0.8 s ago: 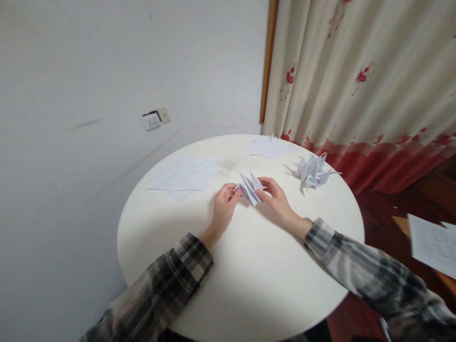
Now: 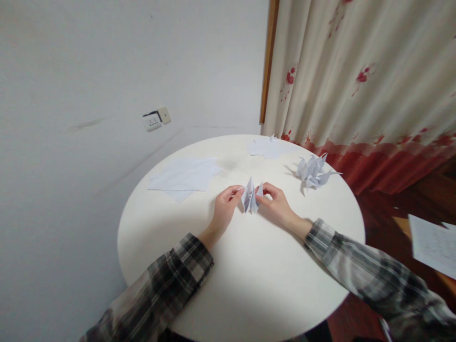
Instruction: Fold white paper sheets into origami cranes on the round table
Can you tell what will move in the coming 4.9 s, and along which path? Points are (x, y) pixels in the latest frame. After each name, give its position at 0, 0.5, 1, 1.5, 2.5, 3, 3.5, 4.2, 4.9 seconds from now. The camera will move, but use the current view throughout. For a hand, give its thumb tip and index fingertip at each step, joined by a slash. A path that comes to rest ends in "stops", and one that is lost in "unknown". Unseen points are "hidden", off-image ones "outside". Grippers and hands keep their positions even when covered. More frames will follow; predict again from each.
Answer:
white paper crane: (250, 197) (253, 201) (252, 201) (247, 198) (249, 187) (250, 189) (249, 188) (248, 186) (243, 188)
left hand: (244, 190)/(246, 191) (251, 197)/(250, 199) (249, 196)/(249, 200) (243, 191)/(242, 192) (244, 187)/(243, 187) (249, 190)/(247, 188) (247, 187)/(245, 188) (245, 188)/(244, 187) (246, 189)/(239, 192)

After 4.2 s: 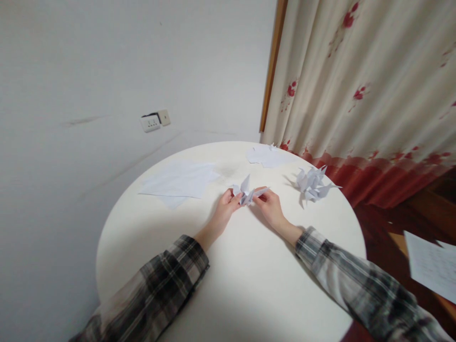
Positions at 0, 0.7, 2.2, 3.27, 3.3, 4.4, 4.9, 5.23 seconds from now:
white paper crane: (246, 193) (241, 194) (252, 198) stops
left hand: (243, 194)/(242, 193) (244, 195)/(237, 198) (246, 200)/(245, 197) (247, 202)/(243, 201) (247, 202)/(243, 201) (246, 200)/(246, 198) (247, 204)/(243, 203) (248, 204)/(246, 202)

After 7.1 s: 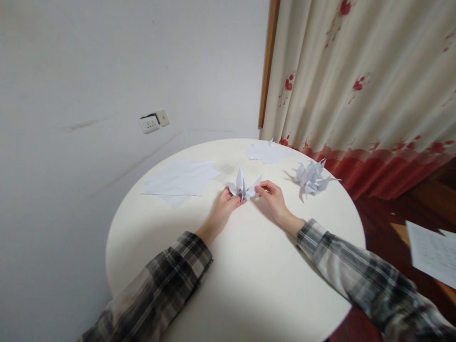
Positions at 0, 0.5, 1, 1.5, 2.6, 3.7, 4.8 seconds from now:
white paper crane: (242, 188) (248, 190) (249, 193) (252, 195) (249, 196) (247, 196) (239, 190)
left hand: (244, 196)/(242, 189) (248, 197)/(245, 190) (251, 200)/(246, 194) (252, 204)/(246, 199) (246, 201)/(242, 196) (242, 200)/(240, 196) (239, 197)/(241, 191)
right hand: (256, 188)/(257, 188) (265, 184)/(254, 187) (262, 187)/(253, 182) (257, 189)/(252, 183) (254, 191)/(259, 198) (255, 193)/(264, 198) (258, 185)/(257, 193)

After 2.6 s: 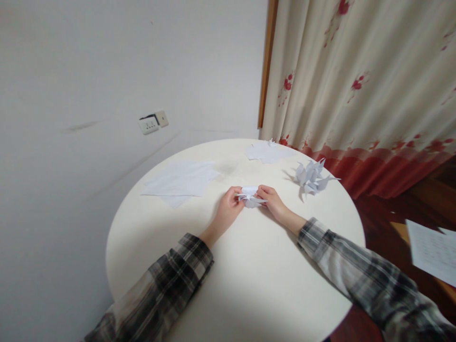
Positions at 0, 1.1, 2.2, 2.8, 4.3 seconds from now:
white paper crane: (249, 197) (248, 197) (239, 191) (242, 193) (243, 194)
left hand: (246, 202)/(243, 196) (243, 201)/(241, 196) (240, 197)/(241, 192) stops
right hand: (254, 191)/(260, 198) (256, 194)/(265, 198) (259, 186)/(258, 194) (251, 197)/(246, 189) (251, 202)/(250, 197)

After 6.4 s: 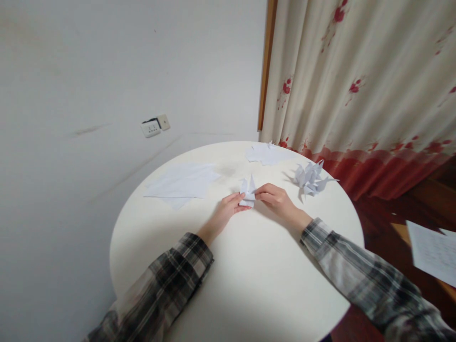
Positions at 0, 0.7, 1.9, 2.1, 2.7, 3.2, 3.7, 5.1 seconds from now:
right hand: (259, 198)/(254, 203) (262, 192)/(254, 190) (262, 192)/(255, 188) (259, 192)/(255, 190) (260, 194)/(254, 193) stops

